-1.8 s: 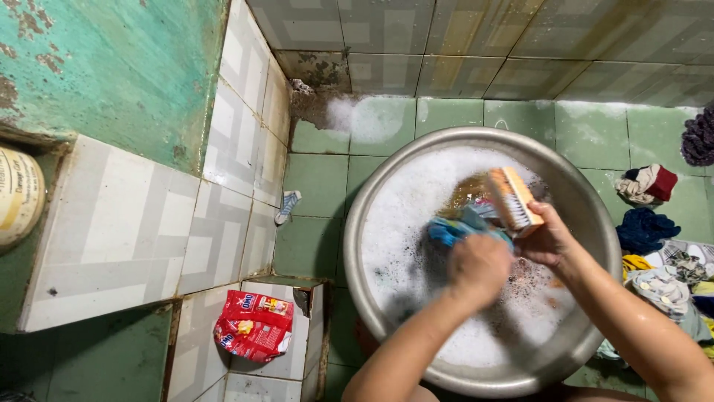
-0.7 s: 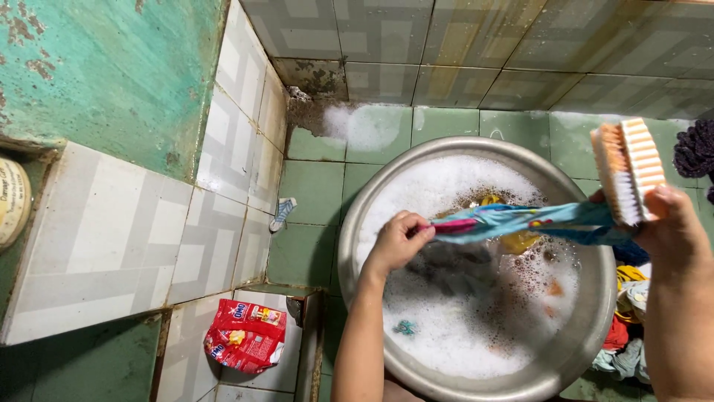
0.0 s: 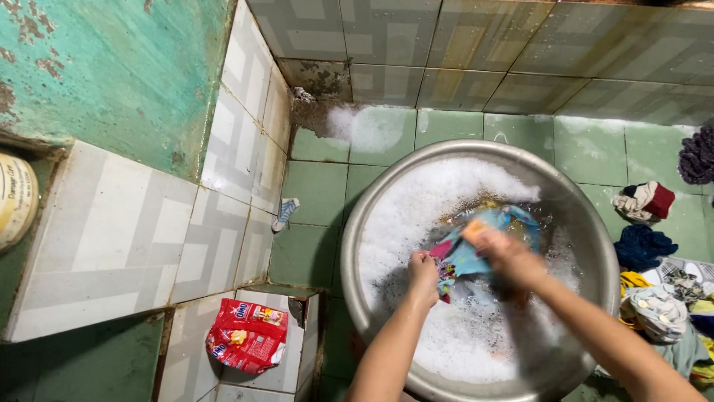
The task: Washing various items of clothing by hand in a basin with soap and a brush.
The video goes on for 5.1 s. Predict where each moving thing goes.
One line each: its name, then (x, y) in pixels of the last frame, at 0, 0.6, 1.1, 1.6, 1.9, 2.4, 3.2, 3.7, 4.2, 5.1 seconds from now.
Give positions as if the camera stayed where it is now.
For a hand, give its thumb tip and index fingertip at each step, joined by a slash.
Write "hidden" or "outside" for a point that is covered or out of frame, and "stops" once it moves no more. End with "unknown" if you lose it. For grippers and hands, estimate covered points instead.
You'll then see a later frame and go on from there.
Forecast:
orange scrub brush: (480, 236) (498, 218) (526, 211) (504, 221) (485, 232) (505, 213) (463, 256) (548, 219) stops
light blue patterned garment: (482, 243) (476, 241) (461, 241) (464, 250) (458, 244) (466, 243) (481, 232) (479, 224) (500, 258) (491, 247)
left hand: (431, 256)/(431, 251) (442, 256)/(440, 253) (409, 251)/(407, 250) (427, 263)/(424, 262) (425, 266)/(419, 264) (424, 267)/(424, 267) (438, 258)/(438, 260) (495, 262)/(489, 259) (420, 234)/(458, 225) (459, 235)/(454, 239)
right hand: (488, 255)/(488, 230) (492, 237)/(492, 213) (522, 229)/(524, 218) (497, 236)/(495, 224) (495, 255)/(486, 232) (504, 230)/(502, 220) (473, 279)/(467, 250) (482, 266)/(477, 237) (578, 231)/(563, 225) (523, 214)/(512, 227)

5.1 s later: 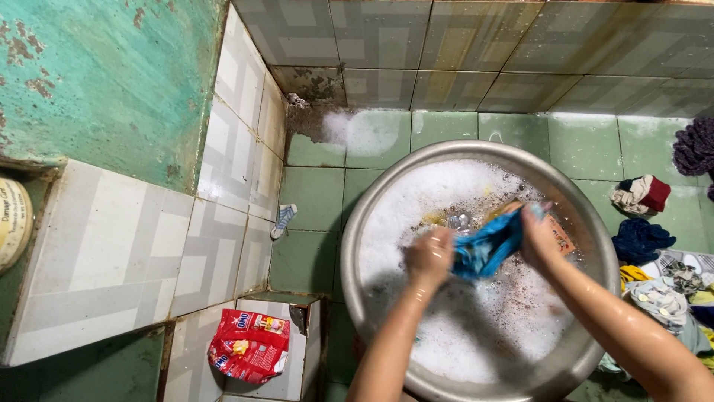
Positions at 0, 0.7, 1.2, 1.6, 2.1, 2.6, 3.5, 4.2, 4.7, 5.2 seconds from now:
light blue patterned garment: (488, 246) (472, 253) (494, 242) (475, 253) (489, 251) (467, 227) (488, 240) (461, 246) (675, 222) (709, 296)
yellow garment: (496, 210) (496, 210) (496, 210) (496, 210) (496, 210) (496, 210) (496, 210) (496, 210) (496, 210) (493, 184)
left hand: (455, 235)/(450, 238) (442, 247)/(432, 239) (414, 223)/(429, 224) (454, 218)/(486, 224) (492, 243)/(490, 243) (438, 237)/(427, 237) (414, 220)/(432, 216) (439, 222)/(459, 238) (437, 229)/(428, 227) (437, 233)/(432, 231)
right hand: (519, 211)/(508, 224) (506, 244)/(506, 242) (551, 265)/(531, 235) (478, 280)/(474, 229) (476, 266)/(484, 267) (494, 228)/(497, 226) (547, 209)/(542, 217) (459, 270)/(474, 272) (651, 235)/(676, 241) (513, 238)/(504, 218)

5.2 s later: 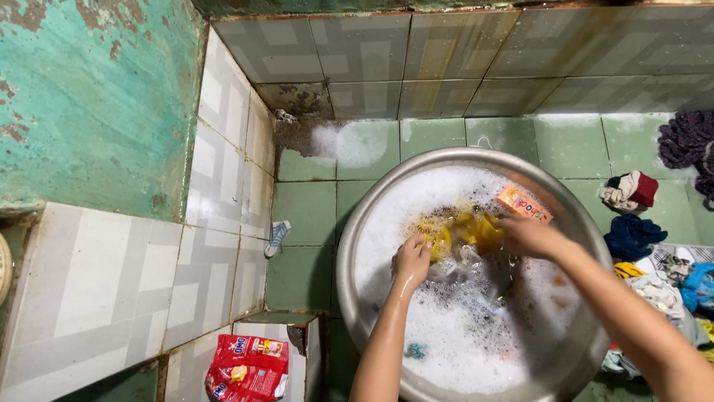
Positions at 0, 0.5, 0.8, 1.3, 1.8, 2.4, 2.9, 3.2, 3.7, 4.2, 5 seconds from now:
yellow garment: (463, 232) (456, 227) (472, 240) hidden (510, 319) (557, 243) (569, 220) (532, 263) (501, 308) (502, 332) (513, 369)
white garment with blue print: (463, 268) (463, 268) hidden hidden hidden (470, 244) (446, 229) (437, 246) (433, 265) (455, 252) (539, 244)
left hand: (428, 245)/(424, 242) (424, 245)/(419, 244) (443, 237)/(440, 238) (439, 229)/(467, 224) (465, 223)/(492, 229) (477, 248)/(471, 221) (441, 216)/(442, 212) (448, 228)/(445, 225) (428, 237)/(424, 236) (450, 222)/(443, 219) (512, 271)/(494, 205)
right hand: (504, 244)/(494, 224) (492, 278)/(491, 262) (507, 241)/(506, 239) (691, 241)/(640, 235) (477, 288)/(490, 267) (614, 170)/(577, 187) (636, 175)/(607, 166) (560, 217)/(550, 213) (535, 252)/(534, 244) (532, 256)/(527, 239) (601, 202)/(592, 206)

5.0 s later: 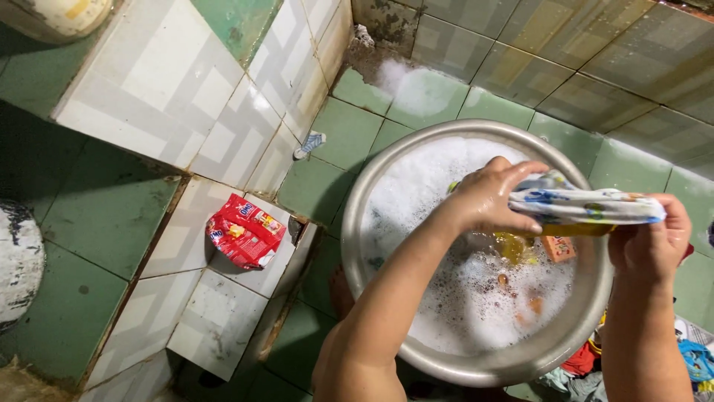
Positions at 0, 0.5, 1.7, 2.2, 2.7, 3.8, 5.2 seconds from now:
yellow garment: (535, 234) (532, 240) (497, 264) (497, 264) (497, 264) (476, 209) (513, 238)
white garment with blue print: (582, 204) (573, 199) (602, 203) (520, 205) (504, 209) (508, 198) (536, 227)
left hand: (534, 234)/(549, 166) (509, 202)/(517, 172) (452, 181)/(462, 183) (497, 162)/(542, 152) (516, 165)/(522, 187) (442, 177)/(438, 156) (446, 161)/(437, 157)
right hand: (654, 211)/(643, 213) (637, 203)/(633, 205) (687, 217)/(674, 215) (512, 263)/(534, 215) (498, 228)/(511, 229) (525, 183)/(521, 188) (553, 196)/(552, 188)

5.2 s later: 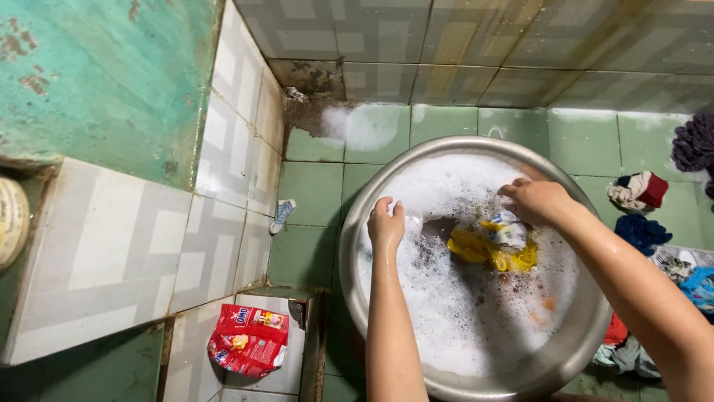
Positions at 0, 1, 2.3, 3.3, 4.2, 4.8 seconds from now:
yellow garment: (489, 248) (474, 256) (455, 206) (477, 214) (653, 272) (653, 272)
white garment with blue print: (504, 230) (504, 230) (504, 230) (504, 230) (504, 230) (481, 231)
left hand: (399, 203)/(390, 200) (415, 226)/(402, 216) (435, 182)/(455, 165) (439, 194)/(467, 207) (449, 210)/(440, 201) (471, 238)/(463, 220)
right hand: (507, 198)/(504, 189) (480, 268)/(475, 258) (460, 246)/(453, 217) (461, 203)/(462, 212) (610, 253)/(631, 246) (493, 262)/(486, 255)

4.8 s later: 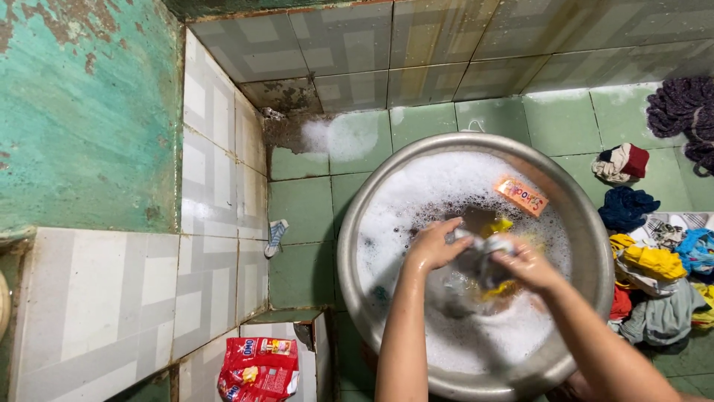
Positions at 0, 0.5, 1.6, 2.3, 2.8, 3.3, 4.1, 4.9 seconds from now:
orange scrub brush: (520, 195) (520, 195) (522, 193) (549, 200) (532, 193) (483, 223) (516, 213) hidden
white garment with blue print: (482, 255) (511, 200) (450, 243) (488, 224) (461, 236) (448, 251) (472, 234) (550, 240)
left hand: (470, 237)/(459, 217) (457, 199)/(451, 192) (416, 247)/(410, 251) (519, 233)/(521, 210) (430, 250)/(428, 240) (417, 256)/(415, 250) (452, 233)/(449, 225) (475, 264)/(468, 261)
right hand: (494, 256)/(487, 249) (569, 206)/(575, 186) (518, 216)/(528, 188) (538, 219)/(542, 209) (515, 216)/(535, 198) (482, 234)/(490, 221) (512, 234)/(513, 219) unknown

